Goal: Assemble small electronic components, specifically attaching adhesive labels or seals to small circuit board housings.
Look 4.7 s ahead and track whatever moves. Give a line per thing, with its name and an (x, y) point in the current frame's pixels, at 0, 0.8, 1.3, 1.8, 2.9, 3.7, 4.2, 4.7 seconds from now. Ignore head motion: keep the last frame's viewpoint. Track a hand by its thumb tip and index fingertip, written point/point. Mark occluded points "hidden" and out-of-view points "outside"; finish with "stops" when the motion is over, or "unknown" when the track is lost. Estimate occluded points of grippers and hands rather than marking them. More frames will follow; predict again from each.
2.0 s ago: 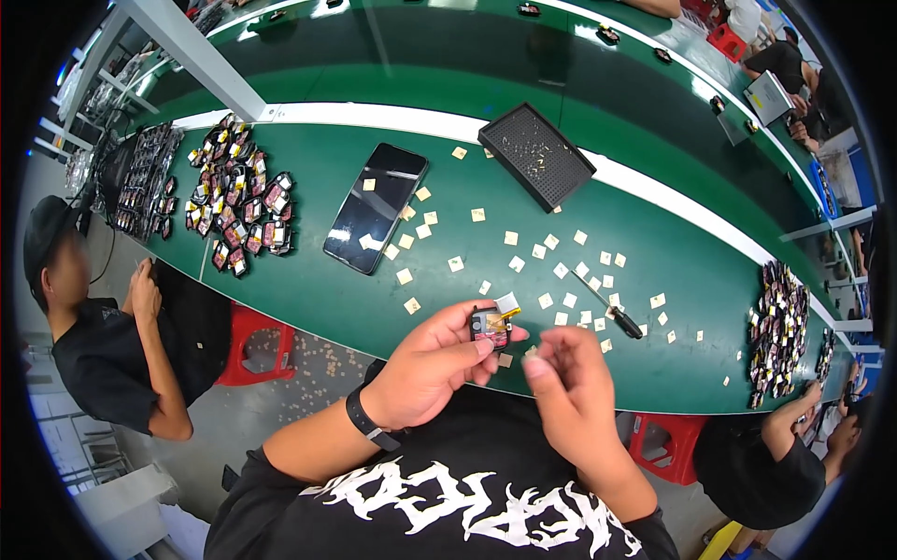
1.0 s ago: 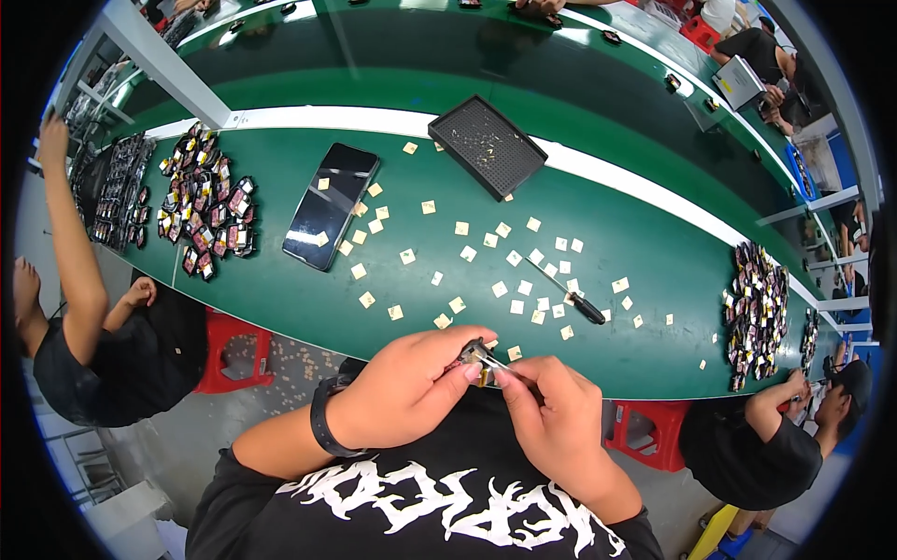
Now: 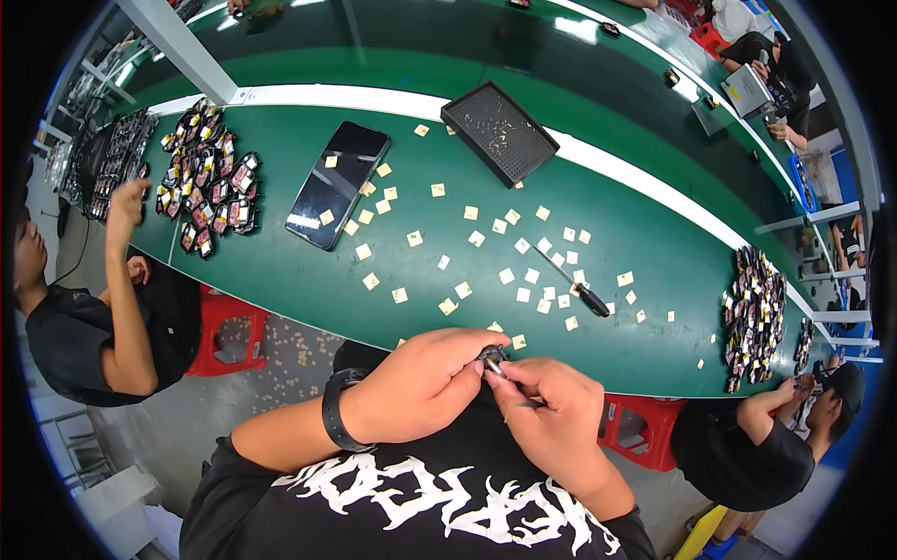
small black circuit board housing: (491, 358) (501, 368) (500, 385) (501, 401) (478, 391) (242, 247) (249, 250) (249, 250)
small black circuit board housing: hidden hidden hidden hidden hidden hidden (704, 357) (576, 323)
small black circuit board housing: hidden hidden hidden hidden hidden hidden (709, 340) (557, 321)
metal tweezers: (533, 402) (543, 360) (555, 384) (567, 395) (467, 433) hidden hidden (555, 371)
left hand: (471, 367)/(504, 340) (480, 385)/(517, 331) (476, 390)/(501, 369) (452, 414)/(511, 371) (437, 397)/(485, 369) (218, 246)/(216, 216) (327, 316)/(337, 323) (392, 258)/(391, 261)
right hand: (495, 375)/(504, 367) (492, 372)/(507, 359) (502, 395)/(516, 385) (504, 407)/(518, 390) (475, 412)/(467, 398) (717, 350)/(727, 348) (702, 360)/(713, 354) (578, 346)/(583, 335)

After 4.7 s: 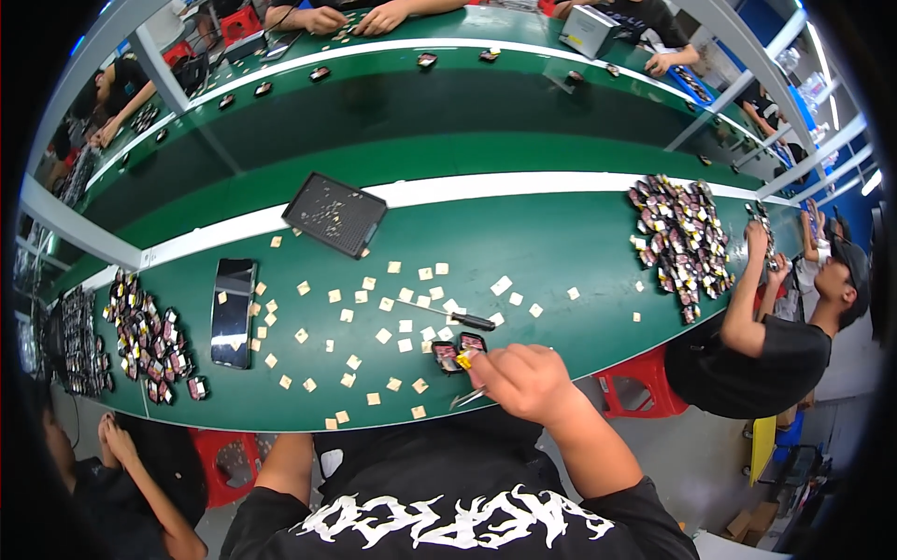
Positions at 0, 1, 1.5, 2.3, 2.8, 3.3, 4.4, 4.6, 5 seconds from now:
small black circuit board housing: (471, 347) (375, 424) (358, 446) (343, 420) (346, 431) (361, 433) (372, 430) (382, 436) (378, 437)
metal tweezers: (469, 398) (427, 456) (424, 441) (408, 418) (419, 428) (439, 427) (447, 411) (449, 408) (441, 410)
left hand: (322, 344)/(325, 346) (333, 461)/(321, 426) (368, 443)/(385, 415) (363, 427)/(358, 402) (372, 436)/(364, 415) (381, 439)/(373, 418) (386, 436)/(385, 422) (392, 443)/(395, 428) (394, 440)/(395, 419)
right hand: (485, 366)/(480, 356) (427, 418)/(413, 420) (419, 442)/(414, 428) (422, 427)/(417, 420) (430, 431)/(428, 433) (412, 433)/(406, 411) (411, 433)/(413, 424) (406, 430)/(425, 422) (401, 438)/(415, 415)

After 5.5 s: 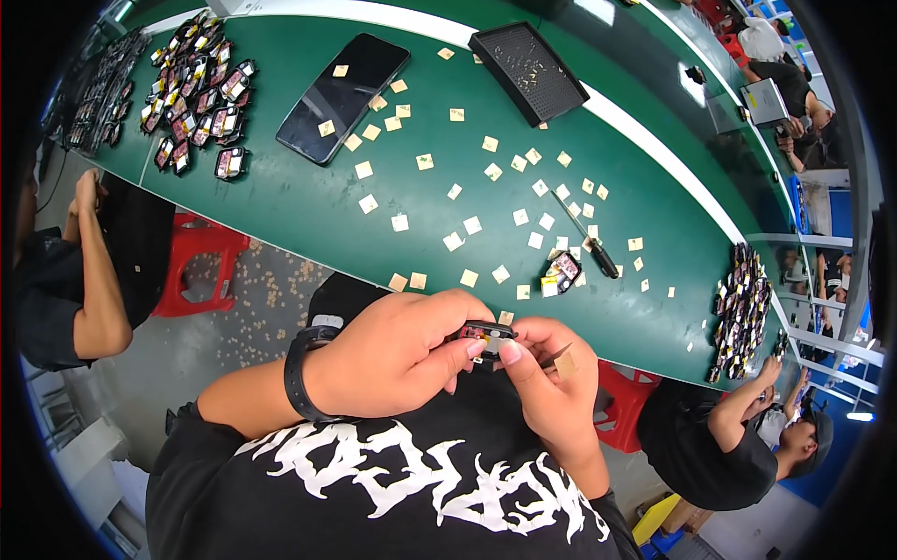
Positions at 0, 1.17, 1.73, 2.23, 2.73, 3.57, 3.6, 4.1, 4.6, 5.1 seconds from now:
small black circuit board housing: (486, 340) (298, 197) (193, 173) (199, 166) stops
small black circuit board housing: (562, 272) (562, 272) (574, 281) (566, 289) (461, 288) (477, 310) (477, 311) (482, 312) (485, 320) (469, 324)
metal tweezers: (555, 358) hidden hidden hidden (532, 318) (500, 325) (500, 328) (507, 328) (490, 328) hidden
left hand: (473, 350)/(490, 333) (290, 199)/(289, 192) (187, 172)/(185, 177) (227, 163)/(203, 150) (452, 300)/(481, 269) (463, 317)/(496, 284) (462, 316)/(495, 282) (454, 314)/(494, 282) (454, 329)/(502, 294) (454, 330)/(489, 296)
right hand: (502, 344)/(504, 336) (542, 324)/(580, 293) (551, 298)/(586, 253) (548, 300)/(579, 267) (519, 331)/(536, 310) (507, 336)/(515, 327) (506, 339)/(514, 330) (516, 348)/(522, 328) (503, 349)/(507, 329) (515, 357)/(516, 352)

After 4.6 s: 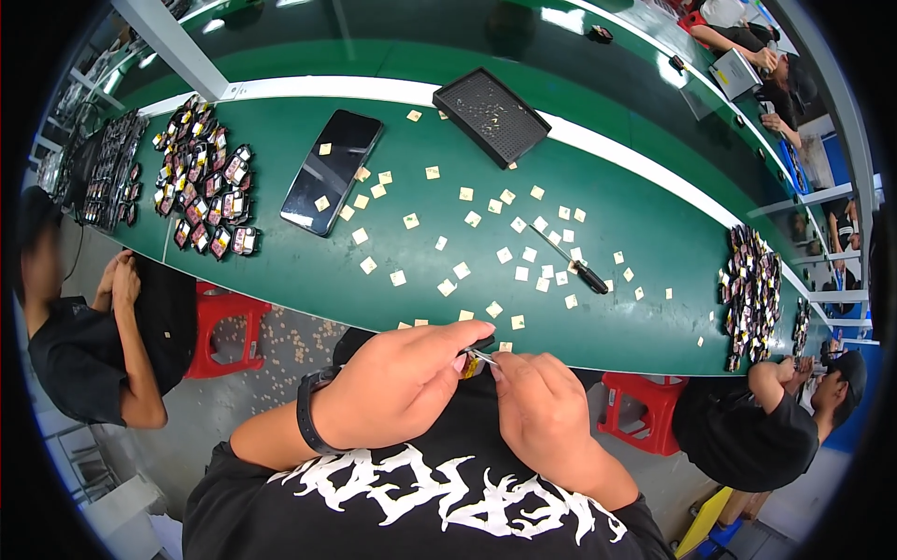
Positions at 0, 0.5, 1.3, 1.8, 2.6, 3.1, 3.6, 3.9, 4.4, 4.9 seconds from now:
small black circuit board housing: (474, 353) (461, 358) (465, 346) (476, 336) (487, 350) (491, 391) (489, 376) (253, 248) hidden hidden
left hand: (450, 363)/(485, 328) (449, 364)/(477, 331) (461, 357)/(472, 335) (463, 348)/(479, 328) (469, 362)/(490, 333) (468, 400)/(503, 372) (463, 376)/(487, 348) (254, 257)/(249, 250) (202, 192)/(206, 195) (327, 257)/(332, 244)
right hand: (502, 376)/(500, 357) (511, 381)/(511, 376) (487, 363)/(493, 359) (485, 355)/(486, 343) (489, 354)/(494, 353) (507, 397)/(504, 399) (545, 378)/(546, 366) (707, 350)/(725, 338) (725, 337)/(730, 320) (685, 333)/(695, 324)

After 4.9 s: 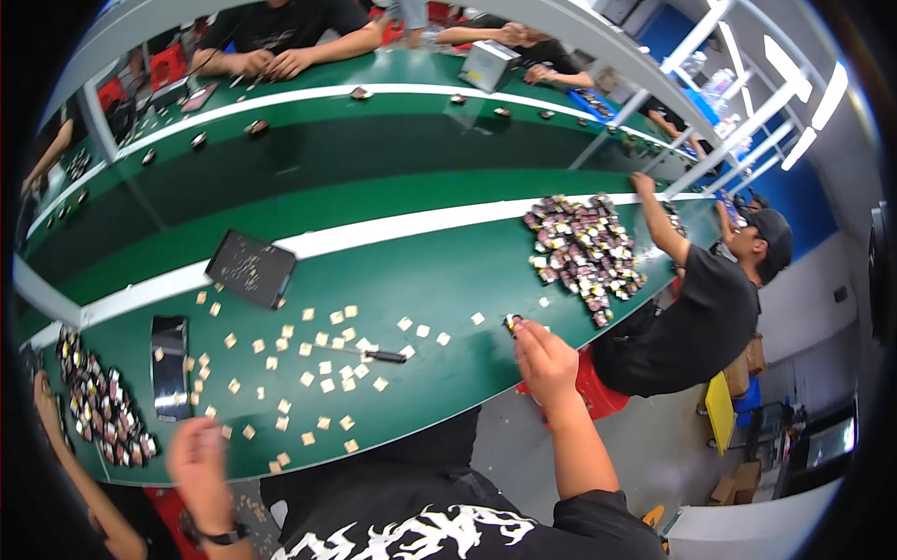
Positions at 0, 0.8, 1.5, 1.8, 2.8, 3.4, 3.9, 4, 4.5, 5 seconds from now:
small black circuit board housing: (516, 325) (329, 435) (333, 445) (329, 448) (347, 449) (359, 459) (329, 456) (325, 459) (325, 474) (339, 489)
metal tweezers: hidden (369, 441) (355, 443) (363, 445) hidden hidden hidden hidden hidden (383, 493)
left hand: (201, 433)/(201, 421) (336, 445)/(325, 431) (334, 454)/(335, 441) (332, 458)/(342, 462) (344, 459)/(344, 450) (359, 479)/(354, 460) (331, 465)/(341, 459) (326, 469)/(336, 460) (317, 493)/(330, 471) (328, 513)/(340, 483)
right hand: (523, 337)/(524, 327) (382, 449)/(366, 429) (371, 448)/(362, 437) (370, 461)/(364, 444) (364, 457)/(363, 448) (363, 458)/(366, 443) (431, 397)/(429, 388) (485, 357)/(485, 352) (460, 425)/(470, 421) (404, 489)/(373, 484)

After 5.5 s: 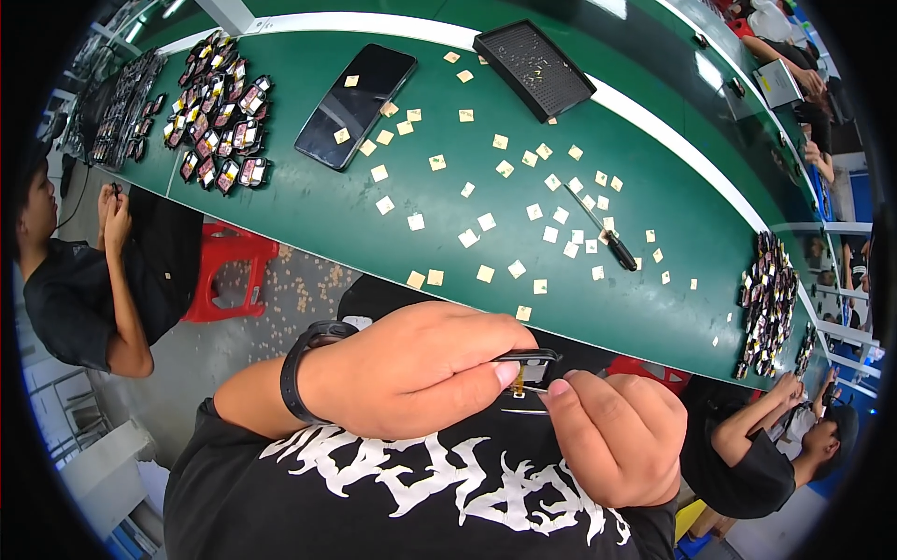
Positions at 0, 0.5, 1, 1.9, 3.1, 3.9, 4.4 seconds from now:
small black circuit board housing: (526, 370) (513, 367) (507, 369) (507, 368) (499, 388) (498, 360) (439, 272)
metal tweezers: (537, 402) (523, 401) (513, 406) (513, 407) (504, 417) hidden hidden
left hand: (503, 377)/(525, 357) (494, 369)/(513, 359) (487, 363)/(504, 357) (485, 366)/(500, 364) (486, 387)/(502, 379) (480, 372)/(504, 358) (402, 276)/(440, 253)
right hand: (565, 394)/(567, 385) (554, 400)/(551, 390) (543, 402)/(541, 390) (551, 412)/(538, 389) (542, 424)/(527, 399) (733, 353)/(747, 347) (744, 353)/(756, 340)

